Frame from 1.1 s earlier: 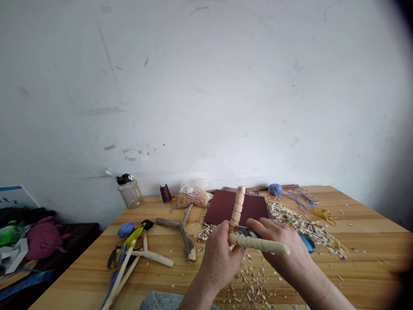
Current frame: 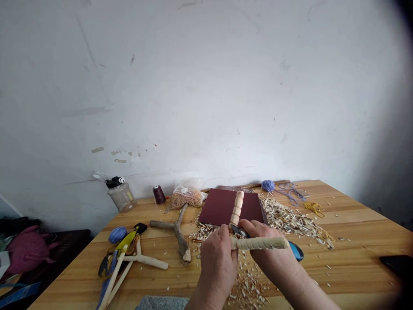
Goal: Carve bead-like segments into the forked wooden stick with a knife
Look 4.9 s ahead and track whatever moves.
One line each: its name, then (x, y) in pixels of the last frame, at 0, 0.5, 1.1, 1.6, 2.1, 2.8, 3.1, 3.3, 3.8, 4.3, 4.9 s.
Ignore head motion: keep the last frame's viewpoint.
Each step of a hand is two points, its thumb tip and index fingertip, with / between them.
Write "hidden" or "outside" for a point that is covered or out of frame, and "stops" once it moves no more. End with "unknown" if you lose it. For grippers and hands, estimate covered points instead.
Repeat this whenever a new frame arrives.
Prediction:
carved forked wooden stick: (234, 241) (223, 236) (224, 238) (226, 239) (233, 244) (225, 239) (226, 240) (226, 239) (227, 239) (231, 240) (225, 237)
blue and black utility knife: (268, 241) (263, 248) (266, 238) (269, 236) (268, 240) (262, 239) (265, 239) (265, 239) (267, 241) (262, 242) (266, 238)
left hand: (226, 246)/(230, 239) (223, 235)/(225, 239) (228, 235)/(227, 241) (229, 237)/(227, 244) (224, 246)/(229, 243) (232, 237)/(229, 244) (231, 237)/(229, 243) (232, 236)/(230, 242) (228, 237)/(229, 242) (232, 240)/(235, 241) (240, 239)/(232, 242)

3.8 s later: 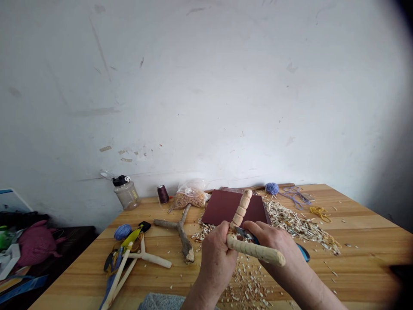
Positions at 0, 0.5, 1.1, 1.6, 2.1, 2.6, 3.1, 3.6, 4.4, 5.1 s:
carved forked wooden stick: (231, 239) (235, 241) (229, 238) (231, 238) (234, 241) (226, 237) (228, 240) (231, 240) (228, 240) (221, 233)
left hand: (232, 238)/(234, 242) (236, 241)/(239, 242) (245, 240)/(236, 243) (244, 240)/(241, 241) (234, 242)/(238, 241) (246, 242)/(235, 243) (248, 245)/(237, 245) (246, 240)/(240, 247) (229, 241)/(229, 243) (239, 238)/(231, 238)
right hand: (258, 240)/(245, 234) (250, 236)/(241, 237) (257, 235)/(244, 228) (260, 237)/(246, 231) (254, 236)/(246, 232) (250, 232)/(243, 230) (256, 236)/(243, 231) (257, 238)/(243, 231) (252, 241)/(240, 237) (253, 236)/(242, 228)

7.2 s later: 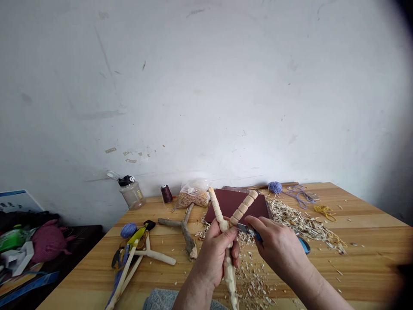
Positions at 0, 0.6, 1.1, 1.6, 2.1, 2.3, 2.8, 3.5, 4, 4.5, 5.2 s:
carved forked wooden stick: (226, 229) (229, 232) (228, 231) (232, 233) (228, 228) (228, 229) (230, 231) (231, 232) (234, 233) (231, 231) (227, 229)
blue and black utility knife: (272, 238) (275, 238) (275, 237) (277, 240) (274, 236) (271, 236) (276, 237) (278, 235) (280, 240) (271, 242) (277, 236)
left hand: (237, 228)/(233, 226) (240, 231)/(235, 231) (240, 232)/(234, 233) (245, 232)/(239, 232) (239, 228)/(233, 231) (237, 228)/(232, 231) (241, 232)/(235, 231) (242, 233)/(236, 234) (245, 232)/(239, 233) unknown
right hand: (261, 234)/(246, 223) (263, 234)/(249, 226) (264, 234)/(248, 224) (264, 233)/(249, 226) (252, 227)/(242, 225) (259, 229)/(247, 223) (263, 232)/(247, 223) (266, 232)/(251, 227) (268, 234)/(252, 227) (256, 233)/(243, 227) (269, 233)/(250, 222)

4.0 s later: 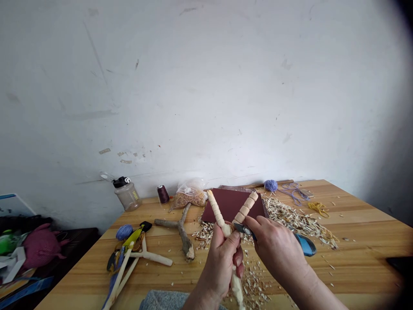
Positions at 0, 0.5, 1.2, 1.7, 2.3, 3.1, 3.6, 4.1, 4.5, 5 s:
carved forked wooden stick: (228, 232) (226, 231) (222, 228) (226, 230) (228, 231) (218, 226) (221, 228) (225, 231) (226, 233) (228, 233)
blue and black utility knife: (274, 238) (265, 240) (271, 234) (274, 235) (275, 241) (268, 232) (269, 235) (270, 234) (270, 233) (272, 237)
right hand: (263, 232)/(247, 226) (251, 231)/(238, 226) (263, 231)/(246, 220) (263, 230)/(248, 224) (263, 234)/(249, 227) (247, 221)/(242, 219) (258, 231)/(243, 221) (260, 230)/(245, 225) (260, 230)/(247, 227) (263, 234)/(246, 227)

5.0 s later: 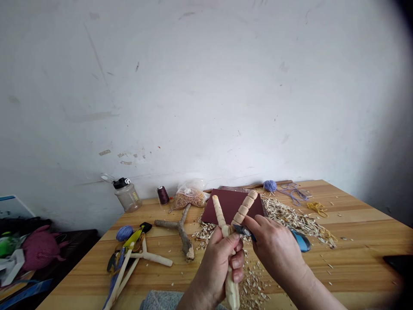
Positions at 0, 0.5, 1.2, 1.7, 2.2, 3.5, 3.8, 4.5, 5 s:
blue and black utility knife: (271, 236) (263, 239) (268, 233) (270, 233) (269, 235) (268, 232) (271, 232) (271, 237) (271, 239)
right hand: (261, 233)/(245, 227) (250, 232)/(240, 231) (259, 230)/(242, 220) (259, 230)/(242, 220) (259, 231)/(244, 225) (258, 229)/(243, 220) (262, 229)/(246, 222) (258, 231)/(247, 223) (256, 232)/(247, 229)

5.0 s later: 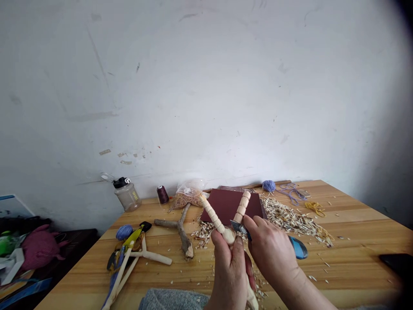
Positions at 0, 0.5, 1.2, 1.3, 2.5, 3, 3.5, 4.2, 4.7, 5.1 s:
carved forked wooden stick: (229, 236) (222, 227) (242, 252) (241, 252) (213, 272) (208, 275) (211, 274) (216, 277) (225, 277) (213, 275)
blue and black utility knife: (268, 238) (266, 230) (269, 232) (269, 233) (248, 242) (249, 243) (250, 243) (252, 245) (248, 248) (248, 247)
left hand: (242, 233)/(235, 238) (228, 226)/(230, 236) (239, 226)/(243, 234) (239, 226)/(239, 226) (223, 259)/(223, 243) (220, 258)/(222, 250) (223, 260)/(224, 254) (228, 257)/(227, 254) (230, 253)/(226, 255) (219, 254)/(219, 251)
right hand: (254, 230)/(245, 228) (253, 222)/(244, 215) (252, 209)/(261, 225) (251, 209)/(260, 224) (239, 244)/(225, 239) (239, 243)/(225, 239) (239, 243)/(226, 240) (238, 245)/(228, 243) (233, 247)/(225, 244) (234, 244)/(223, 237)

